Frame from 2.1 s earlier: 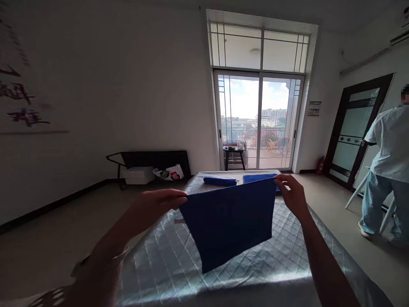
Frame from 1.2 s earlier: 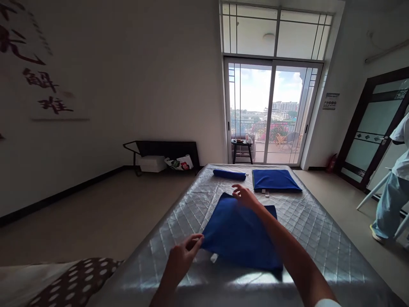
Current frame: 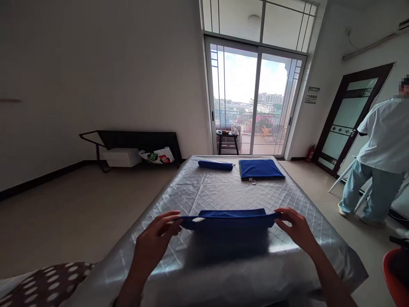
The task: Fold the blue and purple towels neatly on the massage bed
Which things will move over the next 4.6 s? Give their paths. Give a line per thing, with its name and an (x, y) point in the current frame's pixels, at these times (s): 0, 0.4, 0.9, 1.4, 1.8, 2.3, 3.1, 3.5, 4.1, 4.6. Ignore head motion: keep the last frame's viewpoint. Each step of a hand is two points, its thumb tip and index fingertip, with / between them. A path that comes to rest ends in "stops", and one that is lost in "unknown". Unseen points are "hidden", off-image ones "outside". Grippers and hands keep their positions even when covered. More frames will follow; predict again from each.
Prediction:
blue square towel: (230, 222) (229, 232) (231, 219) (229, 204) (230, 213) (229, 221) stops
left hand: (181, 218)/(181, 217) (167, 211)/(167, 208) (188, 179)/(184, 179) (193, 210)/(192, 213) (192, 234)/(191, 236) (185, 248)/(188, 247) (240, 230)/(238, 217) (202, 240)/(198, 226) (248, 209)/(246, 201) (209, 205)/(204, 199)
right hand: (276, 219)/(273, 212) (286, 216)/(285, 215) (273, 181)/(274, 181) (265, 211)/(264, 211) (267, 231)/(263, 234) (266, 238)/(263, 242) (251, 225)/(254, 213) (250, 216)/(253, 207) (249, 203)/(253, 195) (248, 200)/(252, 193)

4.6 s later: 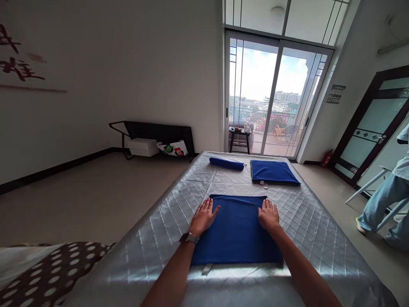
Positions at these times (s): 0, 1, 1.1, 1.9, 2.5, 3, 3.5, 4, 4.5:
left hand: (217, 205)/(212, 198) (238, 202)/(236, 195) (226, 199)/(221, 193) (227, 199)/(225, 193) (226, 202)/(223, 194) (214, 201)/(211, 194) (223, 197)/(214, 191) (245, 216)/(242, 205) (213, 217)/(208, 207)
right hand: (258, 205)/(263, 198) (258, 202)/(261, 195) (257, 202)/(261, 195) (257, 202)/(261, 194) (257, 201)/(261, 194) (260, 205)/(262, 197) (258, 213)/(263, 203) (259, 213)/(263, 204) (262, 221)/(265, 210)

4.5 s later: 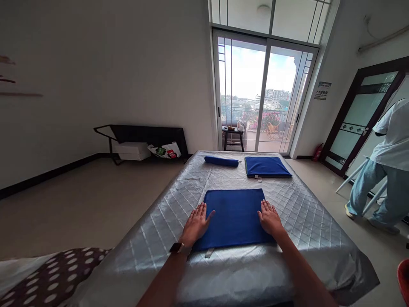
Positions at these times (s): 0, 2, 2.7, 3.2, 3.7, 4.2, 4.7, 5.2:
left hand: (212, 212)/(206, 204) (220, 225)/(213, 212) (221, 207)/(216, 199) (213, 208)/(208, 201) (242, 202)/(240, 195) (223, 198)/(220, 191) (215, 197)/(209, 191) (230, 196)/(225, 190)
right hand: (257, 211)/(260, 201) (253, 205)/(258, 197) (254, 205)/(258, 197) (253, 195)/(257, 188) stops

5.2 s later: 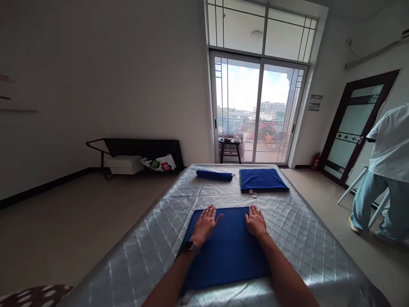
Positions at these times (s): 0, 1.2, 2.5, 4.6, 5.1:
blue square towel: (226, 244) (226, 244) (222, 241) (189, 229) (189, 229)
left hand: (222, 215)/(217, 207) (178, 260)/(177, 249) (168, 270)/(174, 266) (166, 233)/(167, 231) (247, 193)/(248, 191)
right hand: (246, 213)/(249, 205) (250, 216)/(248, 211) (269, 258)/(262, 260) (278, 197)/(274, 192) (282, 189)/(279, 191)

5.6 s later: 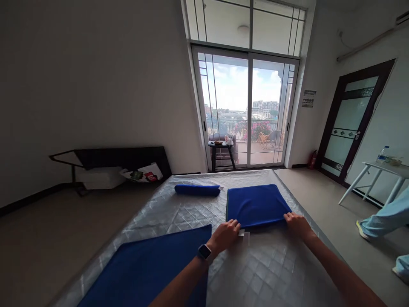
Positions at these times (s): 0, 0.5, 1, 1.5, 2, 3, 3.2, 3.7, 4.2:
blue square towel: (157, 266) (157, 266) (157, 266) (158, 277) (151, 281) outside (261, 199) (268, 257) (269, 258)
stack of blue and dark towels: (257, 206) (269, 265) (273, 284) (273, 284) (273, 284) (273, 284) (273, 284) (273, 284) outside
left hand: (235, 229)/(237, 231) outside outside outside outside (154, 272)/(168, 253) (198, 197)/(201, 196) outside outside
right hand: (290, 218)/(286, 221) (336, 298)/(322, 296) outside outside outside (333, 234)/(323, 225) (331, 183)/(323, 179) (334, 293)/(327, 294) outside/(322, 296)

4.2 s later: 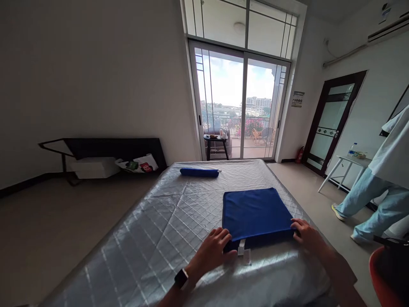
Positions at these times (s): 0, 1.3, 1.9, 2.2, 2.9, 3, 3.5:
blue square towel: (256, 212) (265, 226) hidden hidden (244, 172) stops
stack of blue and dark towels: (261, 240) (265, 251) (253, 218) (251, 155) (245, 180) stops
rolled blue towel: (199, 172) (199, 172) (199, 172) (199, 172) (199, 172) (199, 172) (185, 162)
left hand: (234, 248)/(232, 242) (214, 252)/(218, 260) (222, 176)/(219, 180) (225, 144)/(230, 138) (211, 202)/(214, 206) (197, 217)/(198, 223) (168, 220)/(169, 225)
right hand: (296, 233)/(287, 228) (318, 231)/(310, 237) (292, 181)/(287, 178) (278, 147)/(270, 141) (262, 180)/(258, 179) (249, 178)/(245, 177) (215, 175)/(215, 169)

